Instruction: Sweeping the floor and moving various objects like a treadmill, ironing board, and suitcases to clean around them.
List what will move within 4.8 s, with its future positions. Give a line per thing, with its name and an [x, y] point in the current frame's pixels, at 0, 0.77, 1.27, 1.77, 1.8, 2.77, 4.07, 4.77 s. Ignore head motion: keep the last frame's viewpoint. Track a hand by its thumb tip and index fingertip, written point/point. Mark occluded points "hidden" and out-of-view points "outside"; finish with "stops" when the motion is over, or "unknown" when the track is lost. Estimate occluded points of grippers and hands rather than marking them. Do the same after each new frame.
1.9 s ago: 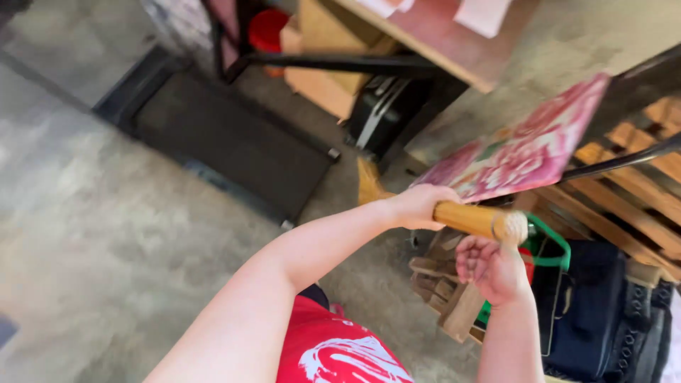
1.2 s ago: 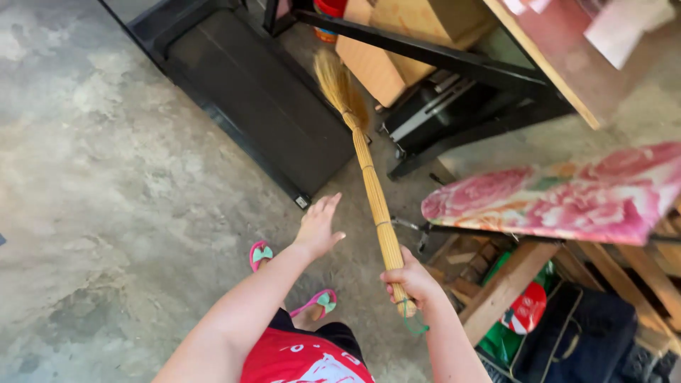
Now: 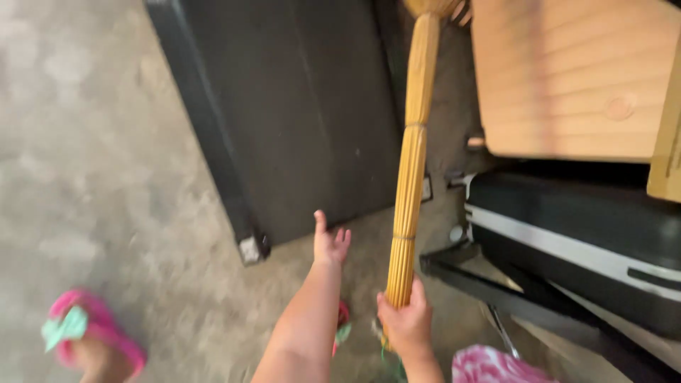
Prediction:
straw broom: [421, 74] [324, 71] outside outside outside outside outside hidden
black treadmill: [287, 85] [178, 65] [41, 33] outside outside outside outside outside
left hand: [317, 210]/[328, 217] [141, 256]/[170, 250] outside outside outside outside outside unknown
right hand: [380, 293]/[401, 265] [281, 331]/[307, 296] unknown

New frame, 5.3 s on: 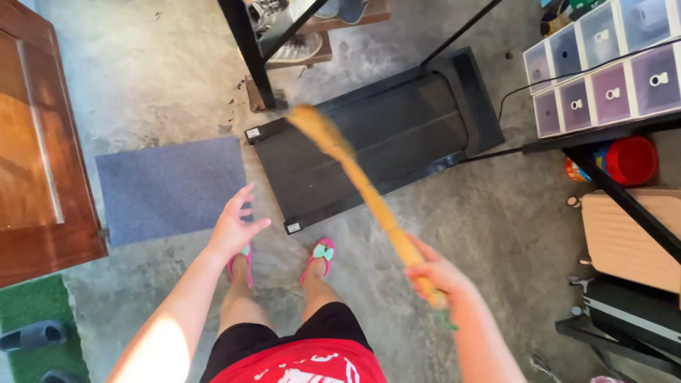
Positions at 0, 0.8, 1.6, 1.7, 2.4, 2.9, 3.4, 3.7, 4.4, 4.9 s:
straw broom: [353, 170] [229, 236] [209, 219] [191, 230] [379, 242] [402, 155] [251, 254] [282, 343] outside outside
left hand: [269, 224]/[251, 185] [166, 270]/[148, 225] [125, 289]/[104, 245] [127, 281]/[107, 236] [288, 265]/[285, 215] [277, 258]/[260, 219] [200, 300]/[180, 260] [241, 320]/[233, 274] outside [668, 338]/outside
right hand: [404, 271]/[406, 234] [240, 292]/[253, 272] [215, 282]/[236, 248] [204, 291]/[227, 255] [379, 321]/[394, 277] [375, 201]/[391, 178] [260, 299]/[263, 273] [305, 381]/[307, 349] outside outside

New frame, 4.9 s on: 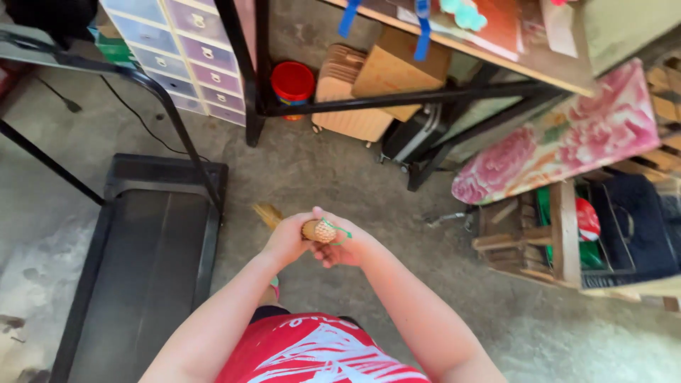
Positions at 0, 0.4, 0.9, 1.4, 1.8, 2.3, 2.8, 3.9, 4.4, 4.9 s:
straw broom: [279, 220] [284, 217] [257, 217] [246, 199] [245, 202] [229, 204] [213, 207] [197, 213] stops
left hand: [314, 240]/[318, 219] [271, 175]/[261, 171] [237, 168]/[217, 166] [214, 140]/[201, 147] [205, 138]/[195, 144] [192, 146]/[173, 150] [176, 160]/[130, 162] [364, 82]/[344, 65] [382, 57]/[382, 57] [378, 48]/[379, 47]
right hand: [317, 211]/[311, 237] [307, 183]/[305, 180] [292, 178]/[290, 175] [259, 174]/[261, 171] [250, 169]/[252, 161] [256, 171]/[256, 165] [259, 174]/[260, 167] [430, 83]/[440, 79] [448, 60]/[451, 59] [455, 77]/[455, 76]

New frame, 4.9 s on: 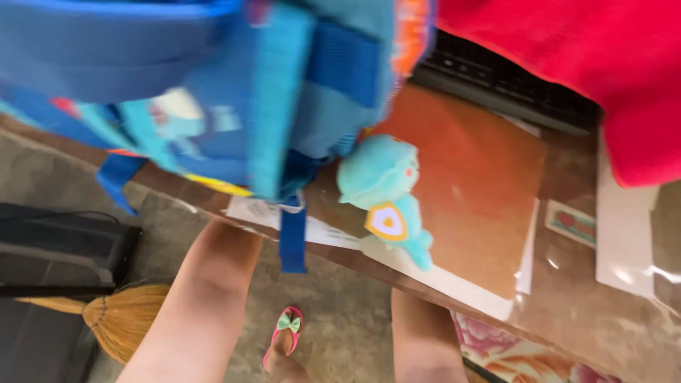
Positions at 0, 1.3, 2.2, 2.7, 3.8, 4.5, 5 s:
cardboard box: hidden [174, 244] outside outside hidden hidden [29, 373]
black suitcase with gray trim: hidden hidden hidden hidden [354, 208] [358, 220] [322, 269]
left hand: [295, 151]/[302, 144] [70, 306]/[42, 282] outside outside [217, 325]/[185, 310] [282, 329]/[255, 307] [259, 370]/[228, 345]
right hand: [426, 206]/[430, 197] [217, 265]/[231, 243] outside outside [383, 239]/[402, 223] [376, 245]/[397, 216] [327, 293]/[344, 258]

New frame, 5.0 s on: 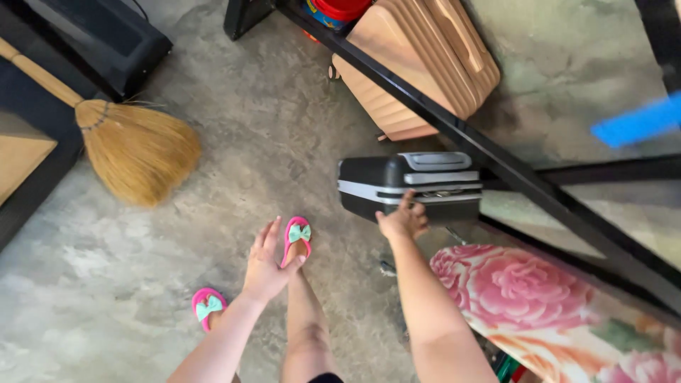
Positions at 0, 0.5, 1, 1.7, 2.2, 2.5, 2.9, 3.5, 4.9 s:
black suitcase with gray trim: [410, 186] [347, 224] [281, 256] [44, 336] outside outside outside stops
pink ribbed suitcase: [415, 66] [415, 66] [415, 66] [415, 66] [415, 66] [415, 66] [415, 66] [416, 59] [401, 165]
left hand: [301, 259]/[277, 218] [287, 297]/[267, 249] [277, 303]/[244, 262] outside outside outside [88, 284]/[19, 266] [318, 221]/[294, 189] [317, 262]/[292, 223]
right hand: [378, 215]/[413, 188] [367, 247]/[400, 212] [315, 280]/[328, 228] [113, 336]/[62, 297] outside outside [357, 207]/[383, 190] [430, 125]/[454, 98] [411, 203]/[434, 180]

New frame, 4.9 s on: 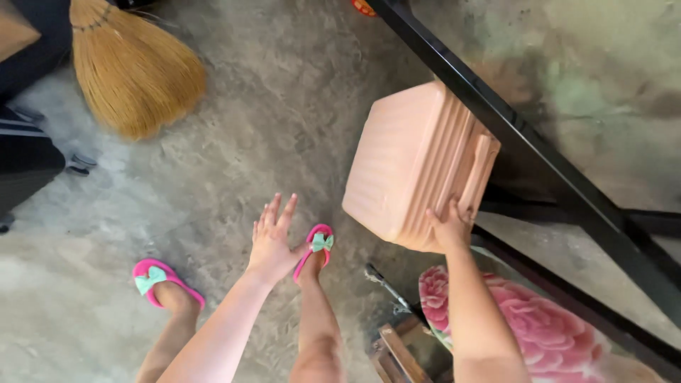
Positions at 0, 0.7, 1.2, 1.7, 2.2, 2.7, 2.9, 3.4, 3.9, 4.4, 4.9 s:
pink ribbed suitcase: [420, 168] [303, 197] [187, 212] [29, 331] outside outside outside outside stops
left hand: [311, 249]/[293, 196] [243, 269]/[212, 212] [96, 316]/[55, 270] outside outside outside outside outside outside outside outside
right hand: [425, 211]/[456, 192] [337, 223]/[374, 187] [235, 263]/[247, 202] outside/[32, 324] outside outside outside [209, 312]/[244, 261] [267, 363]/[278, 278] outside outside

